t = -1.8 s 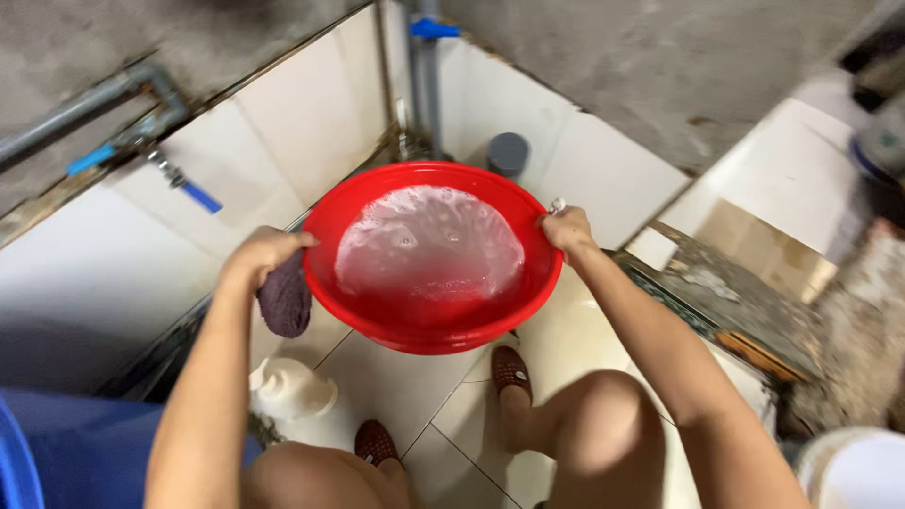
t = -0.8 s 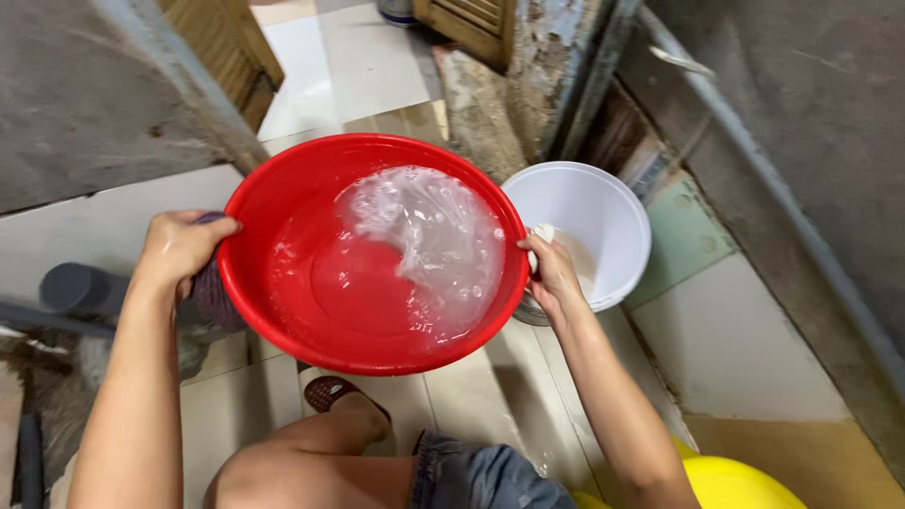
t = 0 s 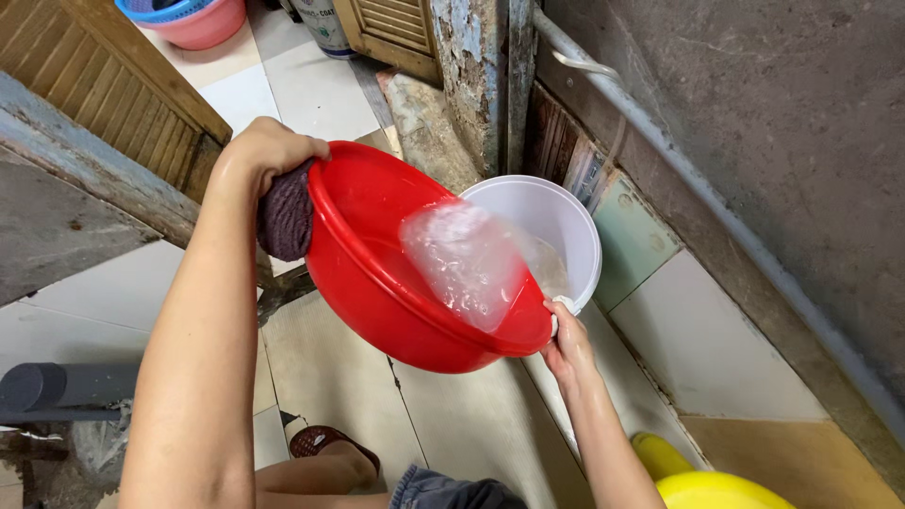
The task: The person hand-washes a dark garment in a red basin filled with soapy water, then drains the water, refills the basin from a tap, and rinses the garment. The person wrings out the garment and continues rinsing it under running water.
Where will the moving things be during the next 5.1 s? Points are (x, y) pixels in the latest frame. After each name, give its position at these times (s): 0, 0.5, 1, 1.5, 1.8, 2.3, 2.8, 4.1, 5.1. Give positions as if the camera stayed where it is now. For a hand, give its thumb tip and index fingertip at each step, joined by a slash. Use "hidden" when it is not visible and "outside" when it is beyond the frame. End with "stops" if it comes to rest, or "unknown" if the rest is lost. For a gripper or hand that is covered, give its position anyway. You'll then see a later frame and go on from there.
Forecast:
red plastic basin: (421, 262) (439, 249) (508, 214) (485, 235) (476, 232) (481, 216) (541, 183) (305, 243) outside
dark purple garment: (286, 212) (305, 222) (373, 281) (357, 275) (357, 249) (422, 208) (446, 188) (185, 411) outside
small white cloth: (561, 310) (563, 319) (663, 214) (625, 240) (603, 292) (538, 335) (492, 311) (429, 285) (209, 435)
left hand: (324, 153)/(305, 162) (346, 171)/(342, 169) (384, 243)/(382, 221) (368, 225)/(370, 218) (371, 191)/(371, 193) (460, 146)/(440, 117) (545, 169)/(551, 122) (181, 348)/(160, 344) outside
right hand: (548, 301)/(538, 293) (553, 312)/(553, 301) (630, 213)/(639, 188) (604, 246)/(606, 226) (584, 290)/(586, 269) (522, 329)/(522, 323) (489, 295)/(491, 279) (404, 293)/(408, 276) (212, 454)/(220, 450)

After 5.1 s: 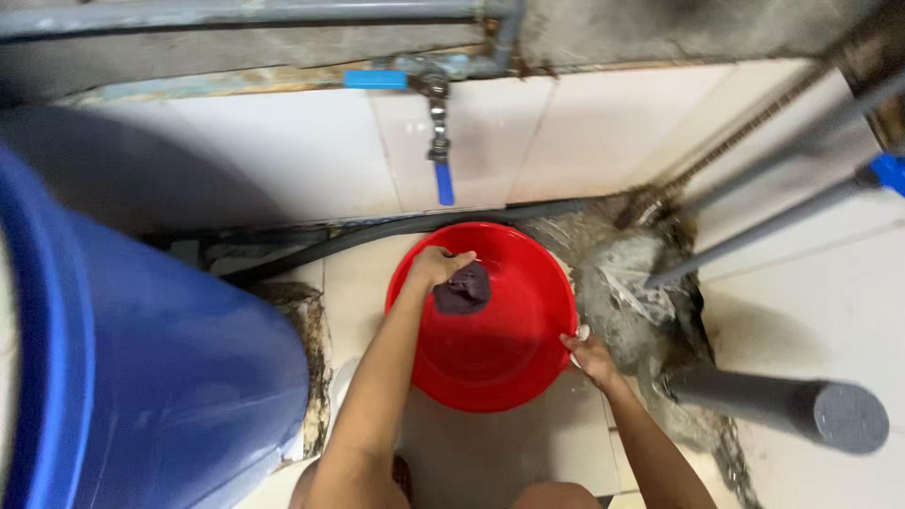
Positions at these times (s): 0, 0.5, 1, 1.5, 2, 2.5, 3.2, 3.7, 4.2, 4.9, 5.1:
dark purple garment: (461, 287) (447, 299) (454, 292) (435, 268) (465, 319) (470, 312) (445, 310) (447, 311) (436, 320) stops
small white cloth: (581, 339) (481, 315) (481, 315) (481, 315) hidden hidden (483, 324) (491, 349) (472, 326) (462, 343) (479, 328)
light blue tap handle: (376, 79) (376, 79) (371, 63) (390, 106) (394, 137) stops
left hand: (471, 258)/(452, 269) (449, 286)/(449, 280) (454, 259)/(457, 260) (437, 247)/(457, 253) (464, 289)/(465, 280) (466, 293)/(472, 289) (455, 310)/(445, 303) (453, 322)/(449, 323) (452, 313)/(446, 301) (474, 325)/(484, 313) (474, 326)/(485, 312)
right hand: (560, 335)/(559, 336) (489, 277)/(488, 253) (393, 93)/(396, 33) (420, 114)/(424, 88) (442, 289)/(440, 292) (449, 293)/(447, 295) (465, 308)/(457, 309) (482, 353)/(489, 344) (475, 318)/(472, 319) (457, 328)/(461, 328) (474, 323)/(474, 327)

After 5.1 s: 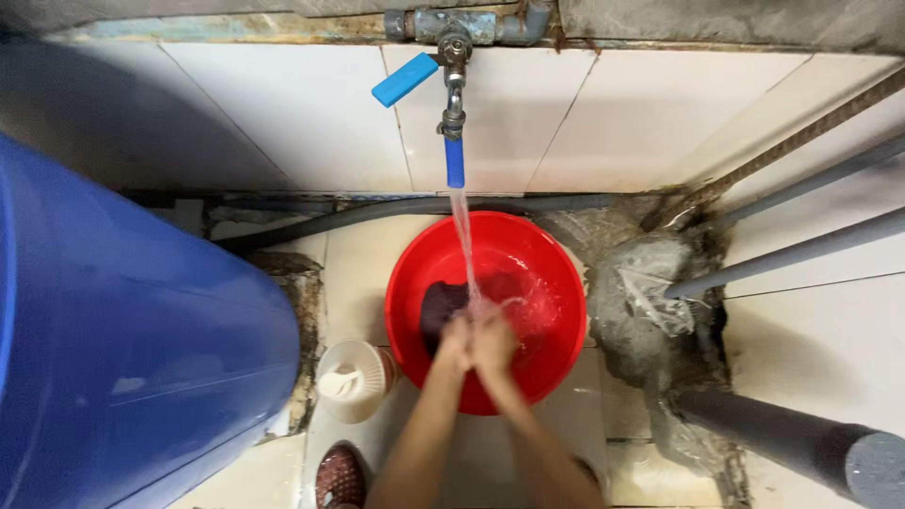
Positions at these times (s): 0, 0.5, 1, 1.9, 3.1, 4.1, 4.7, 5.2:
small white cloth: (481, 314) (484, 328) (463, 343) (459, 352) (459, 352) (463, 357) (465, 335) (486, 323)
white pump bottle: (353, 380) (353, 380) (353, 380) (353, 380) (311, 217) (316, 209) stops
left hand: (475, 309)/(489, 296) (453, 322)/(452, 308) (438, 337)/(426, 302) (429, 321)/(431, 303) (296, 173)/(298, 176) (436, 332)/(429, 321) (435, 322)/(434, 323) (481, 325)/(494, 314)
right hand: (476, 307)/(476, 311) (500, 315)/(510, 305) (481, 331)/(480, 329) (436, 317)/(434, 320) (447, 292)/(442, 287) (466, 359)/(464, 351) (491, 320)/(502, 314) (449, 328)/(456, 329)

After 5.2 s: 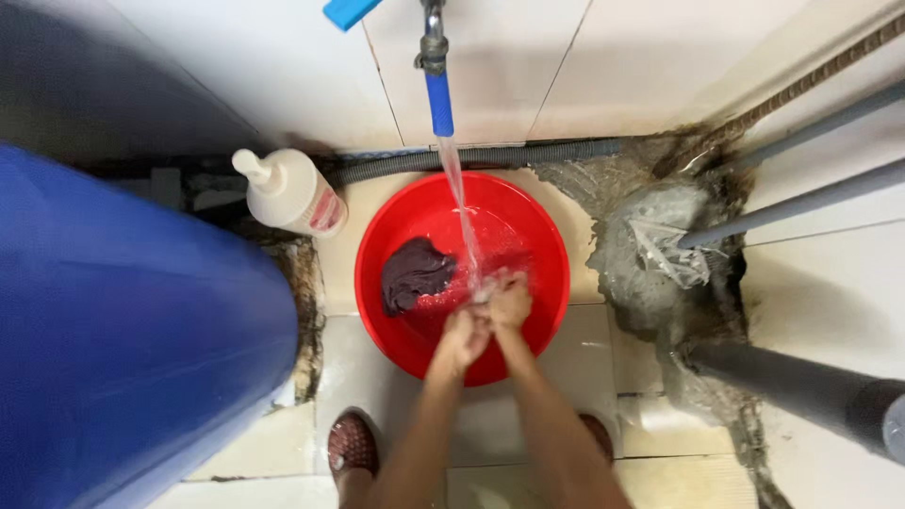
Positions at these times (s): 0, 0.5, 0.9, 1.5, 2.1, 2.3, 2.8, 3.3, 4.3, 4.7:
small white cloth: (484, 300) (460, 302) (461, 326) (457, 311) (473, 311) (455, 317) (468, 318) (460, 336) (461, 330) (462, 328)
left hand: (480, 302)/(493, 289) (430, 306)/(440, 297) (429, 333)/(439, 329) (456, 303)/(471, 299) (437, 317)/(452, 317) (443, 311)/(462, 306) (434, 296)/(450, 303) (468, 328)/(470, 308) (451, 346)/(450, 333) (451, 341)/(446, 327)
right hand: (445, 308)/(453, 308) (488, 285)/(498, 289) (494, 318)/(507, 292) (464, 312)/(460, 314) (507, 280)/(515, 266) (456, 328)/(453, 331) (485, 295)/(487, 303) (480, 339)/(466, 320) (500, 338)/(494, 330) (503, 308)/(499, 309)

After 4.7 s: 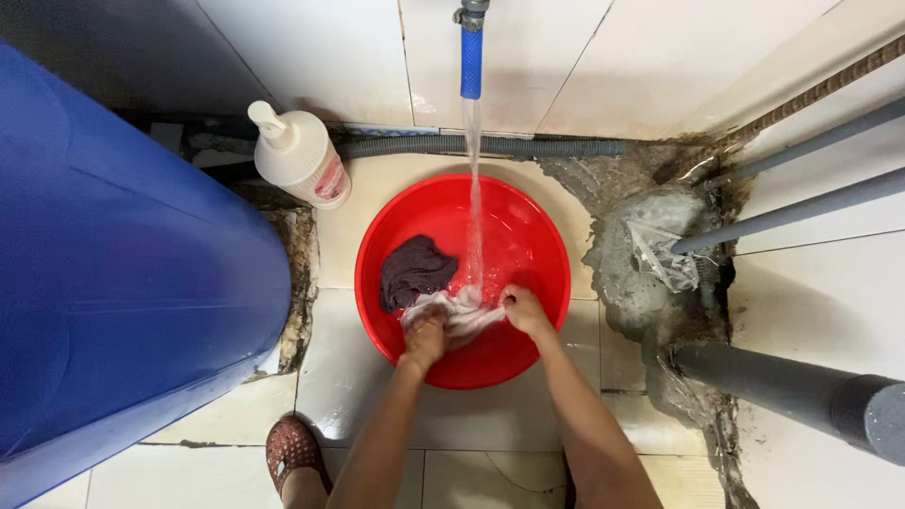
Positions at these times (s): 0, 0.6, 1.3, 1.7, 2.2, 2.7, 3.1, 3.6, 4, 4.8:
small white cloth: (458, 315) (469, 319) (485, 288) (486, 297) (485, 300) (447, 314) (447, 317) (471, 334) (473, 309) (458, 326)
left hand: (444, 329)/(441, 315) (475, 325)/(479, 306) (451, 276)/(445, 273) (464, 323)/(464, 312) (469, 316)/(468, 309) (454, 303)/(464, 290) (442, 315)/(462, 320) (480, 312)/(475, 331) (449, 306)/(434, 299) (433, 312)/(446, 325)
right hand: (500, 300)/(495, 301) (483, 311)/(483, 313) (543, 269)/(535, 260) (495, 331)/(491, 326) (473, 319)/(472, 311) (432, 326)/(431, 329) (467, 317)/(473, 318) (483, 298)/(487, 292) (496, 298)/(498, 293) (481, 308)/(485, 301)

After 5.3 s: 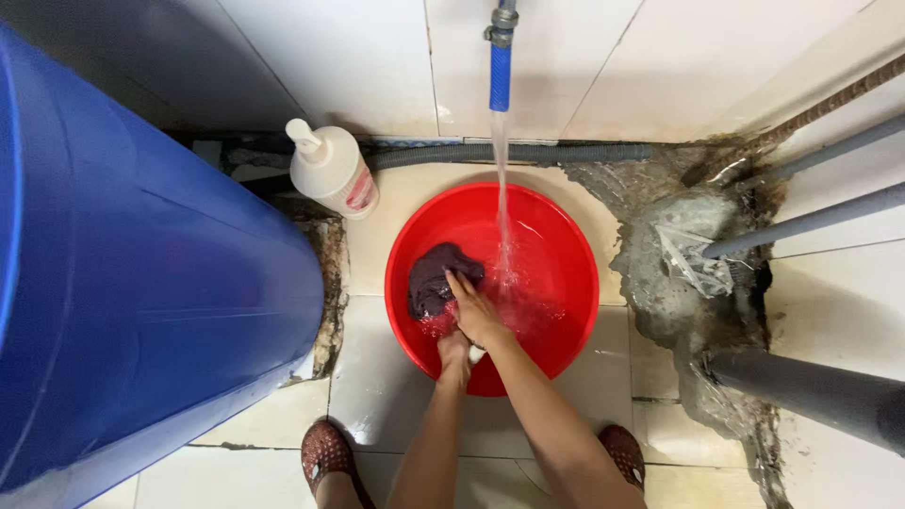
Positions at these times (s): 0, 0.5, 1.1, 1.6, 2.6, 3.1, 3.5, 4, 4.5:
red plastic basin: (492, 288) (483, 304) (483, 317) stops
dark purple garment: (443, 280) (483, 298) (472, 326) (504, 314) (471, 305) (468, 302) (482, 293) (463, 295) (478, 281)
small white cloth: (472, 351) hidden hidden (477, 374) (477, 374) (477, 374) (477, 374) (477, 374) hidden
left hand: (454, 315)/(469, 326) (489, 357)/(484, 371) (445, 300)/(469, 303) (463, 300)/(462, 302) (458, 320)/(437, 313) (476, 300)/(492, 296) (462, 301)/(481, 291) (469, 295)/(483, 303) (472, 292)/(482, 306)
right hand: (453, 307)/(451, 270) (508, 296)/(515, 298) (440, 358)/(441, 356) (510, 298)/(514, 303) (506, 320)/(515, 299) (487, 296)/(485, 308) (447, 326)/(453, 333) (478, 318)/(479, 314) (474, 307)/(476, 317)

